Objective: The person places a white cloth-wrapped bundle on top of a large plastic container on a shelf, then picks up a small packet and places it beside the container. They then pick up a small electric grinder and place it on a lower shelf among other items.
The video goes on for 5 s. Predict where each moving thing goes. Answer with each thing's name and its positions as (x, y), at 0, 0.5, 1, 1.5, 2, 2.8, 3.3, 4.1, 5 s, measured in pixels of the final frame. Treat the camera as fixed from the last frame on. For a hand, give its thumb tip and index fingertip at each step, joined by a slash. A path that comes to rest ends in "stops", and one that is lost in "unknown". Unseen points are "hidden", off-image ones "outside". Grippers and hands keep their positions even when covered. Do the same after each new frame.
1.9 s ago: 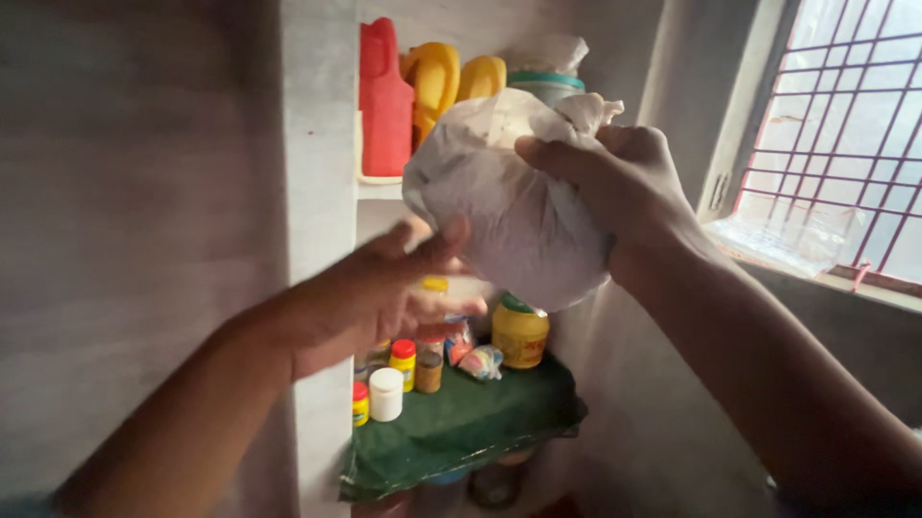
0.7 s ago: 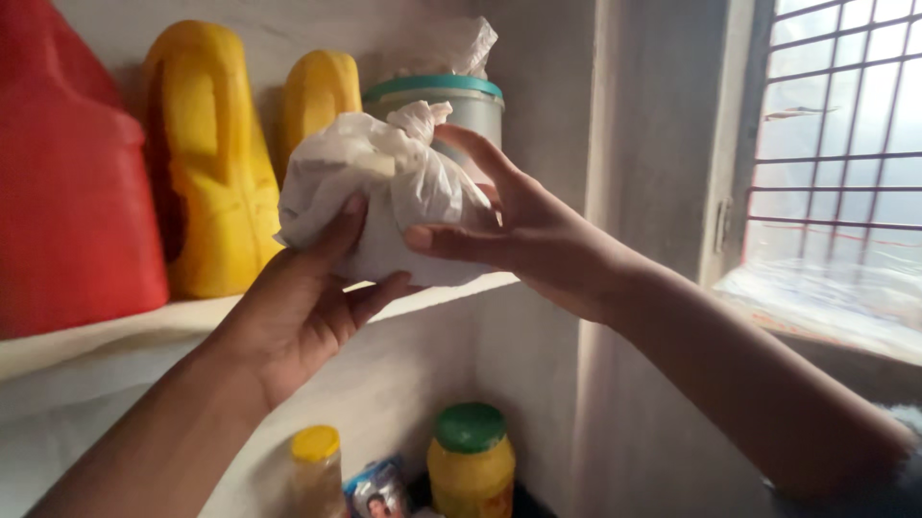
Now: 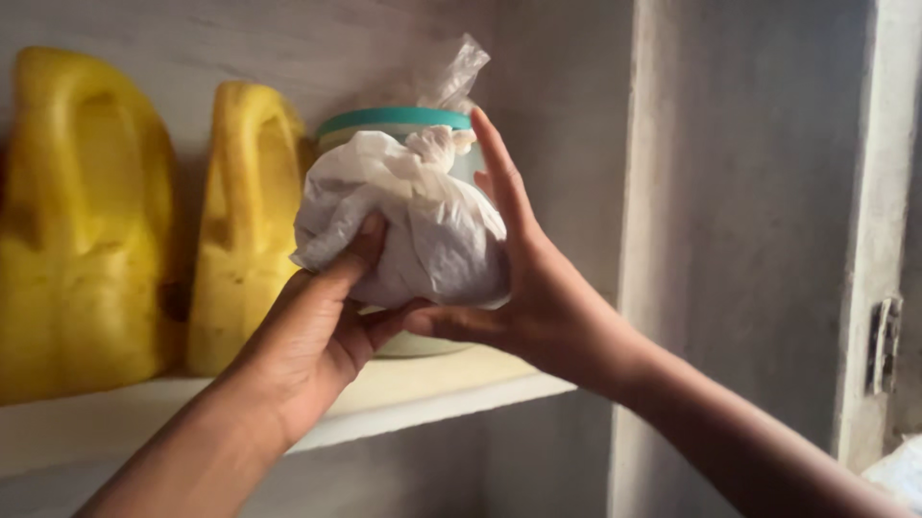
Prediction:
white knotted bundle: (403, 223) (468, 58) outside outside outside (403, 62) (420, 80) (396, 65) (404, 65)
left hand: (368, 220)/(395, 218) (448, 52)/(479, 81) (408, 118)/(412, 109) (400, 37)/(382, 63) outside/(317, 19) (373, 90)/outside (401, 91)/(372, 52) (376, 76)/(357, 82) (348, 41)/(344, 75)
right hand: (416, 331)/(489, 122) (472, 112)/(484, 39) outside outside (432, 2)/outside (435, 95)/(414, 51) (460, 61)/(448, 31) (423, 88)/(416, 71) (429, 90)/(413, 82)

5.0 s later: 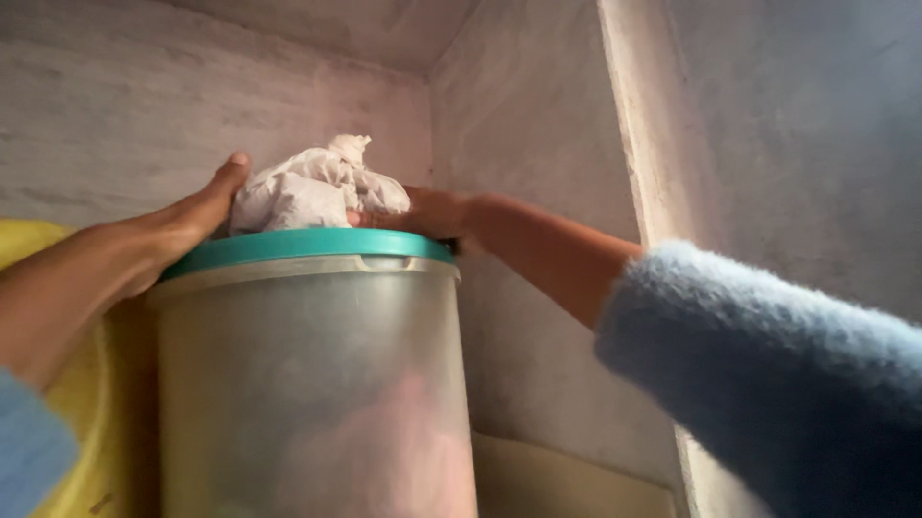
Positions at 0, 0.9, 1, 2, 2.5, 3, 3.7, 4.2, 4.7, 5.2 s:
white knotted bundle: (314, 191) (280, 189) (271, 181) (284, 135) hidden hidden hidden hidden hidden hidden
left hand: (238, 167)/(250, 204) (248, 204)/(235, 241) (248, 202)/(236, 240) (288, 209)/(271, 158) (288, 199)/(243, 144) (249, 255)/(223, 189) (209, 342)/(217, 242) (98, 357)/(120, 173) unknown
right hand: (344, 224)/(334, 209) (291, 202)/(322, 148) (283, 207)/(325, 143) (293, 209)/(321, 191) (310, 220)/(340, 172) (247, 274)/(270, 201) (240, 357)/(236, 254) (148, 391)/(53, 194) unknown

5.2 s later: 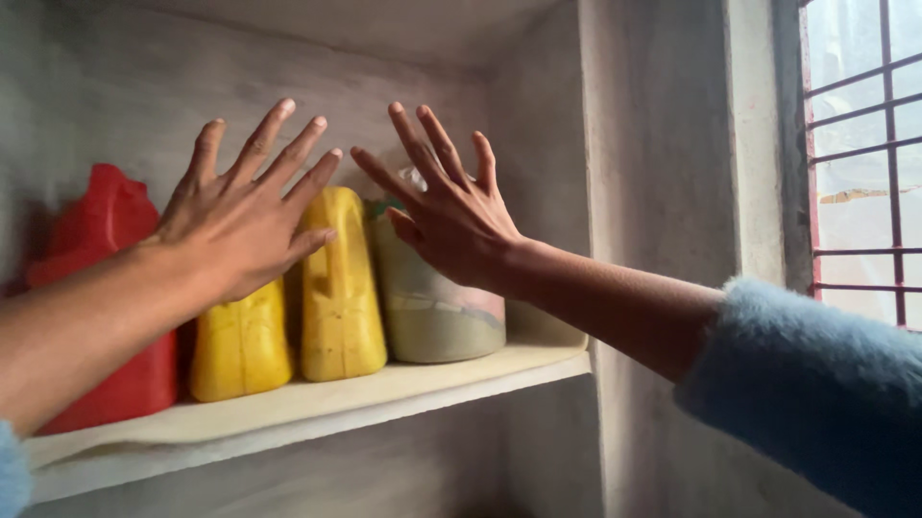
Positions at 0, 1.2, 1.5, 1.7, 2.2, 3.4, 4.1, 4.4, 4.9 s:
left hand: (330, 233)/(337, 145) outside outside outside unknown
right hand: (394, 222)/(355, 154) (106, 353)/outside (89, 373)/outside (67, 405)/outside unknown

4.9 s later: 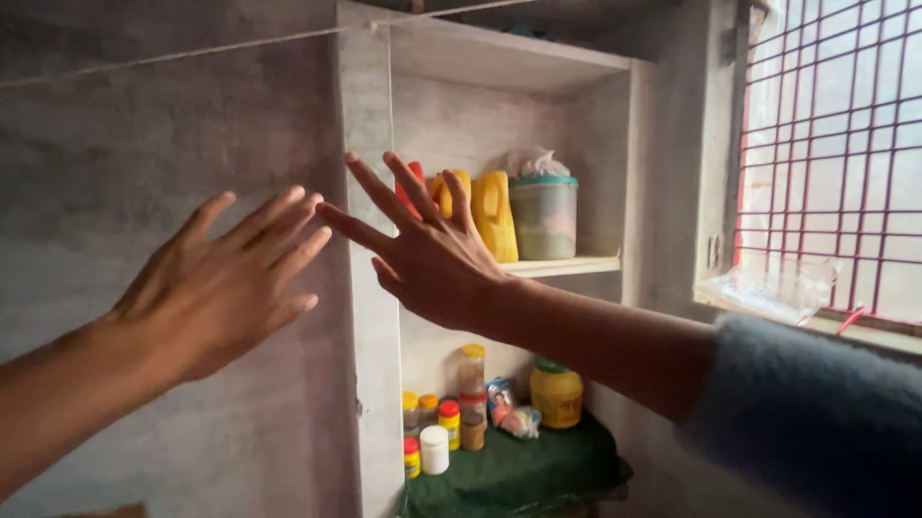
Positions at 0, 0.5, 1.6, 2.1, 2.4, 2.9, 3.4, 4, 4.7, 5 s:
left hand: (310, 301)/(319, 219) (171, 367)/(185, 271) outside outside outside outside unknown
right hand: (378, 265)/(313, 203) (288, 316)/(191, 244) outside unknown

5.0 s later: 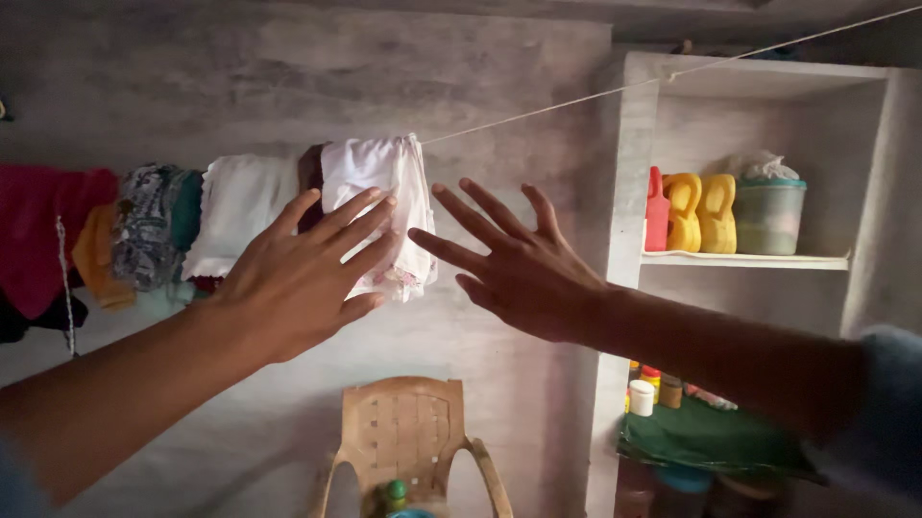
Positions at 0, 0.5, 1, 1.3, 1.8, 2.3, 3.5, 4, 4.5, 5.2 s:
left hand: (374, 300)/(396, 232) (403, 326)/(416, 245) (375, 340)/(391, 258) (327, 350)/(357, 264) (112, 398)/(171, 287) outside outside unknown
right hand: (459, 287)/(410, 232) (478, 310)/(427, 255) (460, 325)/(405, 262) (426, 325)/(361, 258) (244, 379)/(134, 304) outside outside unknown

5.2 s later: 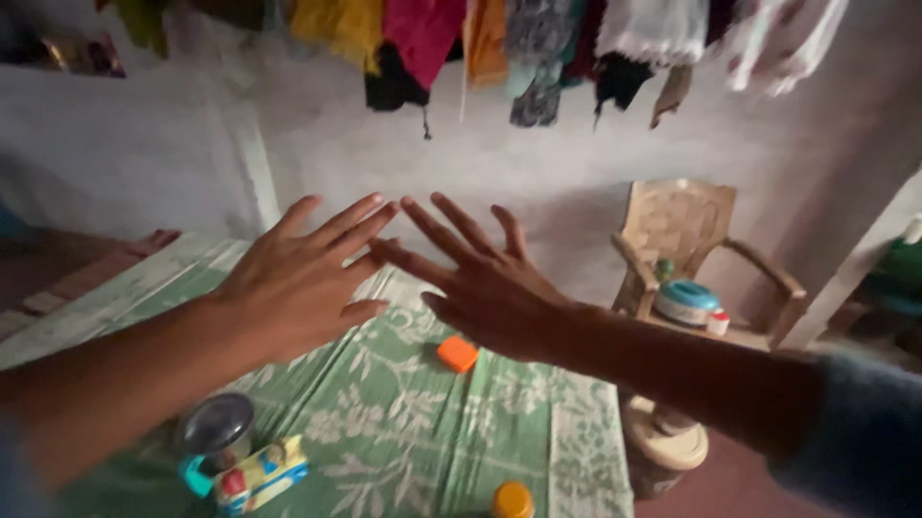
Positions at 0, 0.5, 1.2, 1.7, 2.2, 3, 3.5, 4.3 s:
yellow and blue food packet: (262, 475) (262, 475) (247, 492) (273, 512) (265, 511) (255, 287) (269, 176) (346, 131)
left hand: (381, 307)/(381, 250) (290, 361)/(307, 308) (275, 476)/(279, 452) outside/(281, 467) (285, 505)/(259, 503) (227, 228)/(307, 261) (284, 168)/(319, 181) (336, 53)/(386, 86)
right hand: (426, 301)/(375, 242) (322, 360)/(300, 295) (277, 488)/(293, 444) outside/(312, 506) (291, 508)/(323, 494) (259, 256)/(287, 254) (267, 161)/(345, 107) (483, 149)/(519, 139)

